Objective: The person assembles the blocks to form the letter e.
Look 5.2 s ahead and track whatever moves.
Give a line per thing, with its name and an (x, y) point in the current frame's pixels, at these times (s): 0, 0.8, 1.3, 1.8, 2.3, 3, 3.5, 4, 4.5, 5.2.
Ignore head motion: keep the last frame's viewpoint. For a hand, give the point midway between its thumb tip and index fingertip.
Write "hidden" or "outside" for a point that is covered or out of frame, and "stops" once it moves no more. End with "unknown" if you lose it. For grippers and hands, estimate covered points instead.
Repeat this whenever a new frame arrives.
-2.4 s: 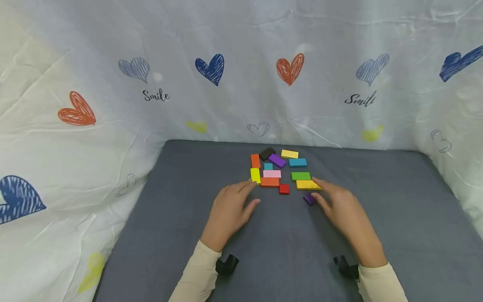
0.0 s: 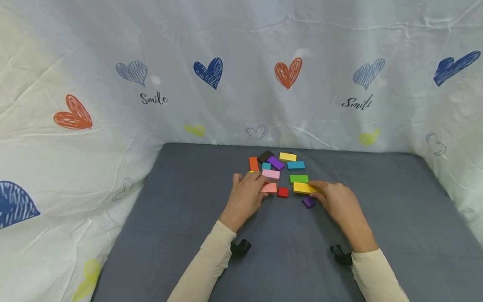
salmon orange block: (269, 188) (269, 217) (270, 226) (269, 231) (271, 231) (272, 228) (272, 228) (274, 228) (270, 226) (270, 226)
long golden yellow block: (306, 189) (301, 213) (302, 225) (300, 233) (297, 232) stops
left hand: (267, 190) (269, 220) (269, 228) (269, 235) (271, 235) (272, 231) (271, 231) (275, 230) (287, 246) (290, 247)
right hand: (309, 191) (304, 215) (304, 228) (300, 237) (298, 236) (297, 233) stops

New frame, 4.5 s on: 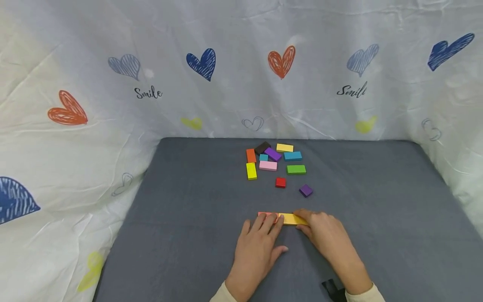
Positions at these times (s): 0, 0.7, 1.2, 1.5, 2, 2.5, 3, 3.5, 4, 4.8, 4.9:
green block: (297, 169) (297, 169) (297, 169) (297, 169) (297, 169) (297, 169) (295, 170) (298, 172) (300, 183) (304, 202) (304, 202)
right hand: (295, 222) (294, 221) (293, 220) (305, 200) (310, 171) (299, 168) (296, 171) (300, 174) (302, 187) (305, 206) (305, 206)

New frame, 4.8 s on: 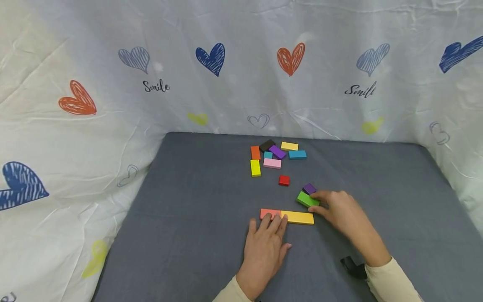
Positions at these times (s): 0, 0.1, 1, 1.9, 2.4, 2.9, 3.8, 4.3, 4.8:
right hand: (309, 204) (309, 205) (308, 205) (308, 206) (308, 206) (308, 206) (314, 175) (309, 164) (307, 160)

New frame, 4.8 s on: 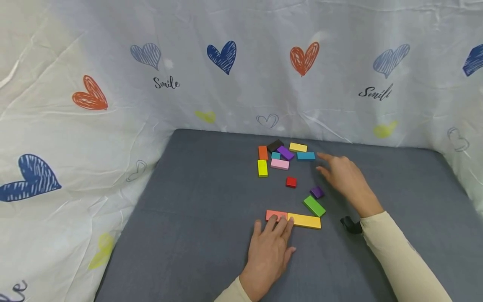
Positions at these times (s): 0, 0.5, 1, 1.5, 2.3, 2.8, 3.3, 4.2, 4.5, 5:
blue rectangular block: (306, 156) (306, 156) (306, 156) (306, 156) (307, 158) (303, 162) (298, 167) (293, 187) (293, 190) (292, 193)
right hand: (316, 162) (313, 159) (309, 158) (308, 157) (310, 159) (307, 164) (302, 171) (297, 190) (296, 193) (296, 197)

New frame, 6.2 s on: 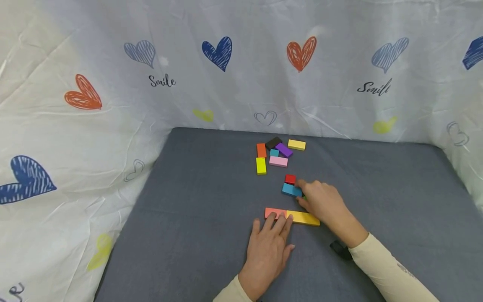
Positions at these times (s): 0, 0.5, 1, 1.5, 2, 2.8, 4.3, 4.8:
small dark purple square block: hidden hidden hidden hidden (313, 190) (298, 165) stops
small red square block: (290, 179) (290, 179) (290, 179) (290, 179) (290, 179) (288, 169) stops
right hand: (296, 194) (297, 194) (297, 195) (295, 194) (315, 188) (297, 175) (299, 148) (298, 147)

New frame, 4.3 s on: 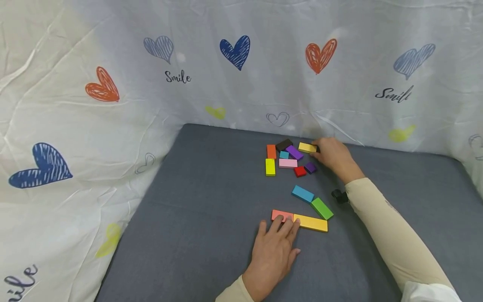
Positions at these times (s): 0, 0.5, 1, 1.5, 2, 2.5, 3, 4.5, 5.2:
pale yellow block: (307, 148) (307, 148) (307, 145) (297, 156) (285, 174) (281, 184) stops
right hand: (310, 151) (310, 150) (312, 148) (300, 160) (289, 178) (284, 188) (284, 190) (285, 191) (285, 181)

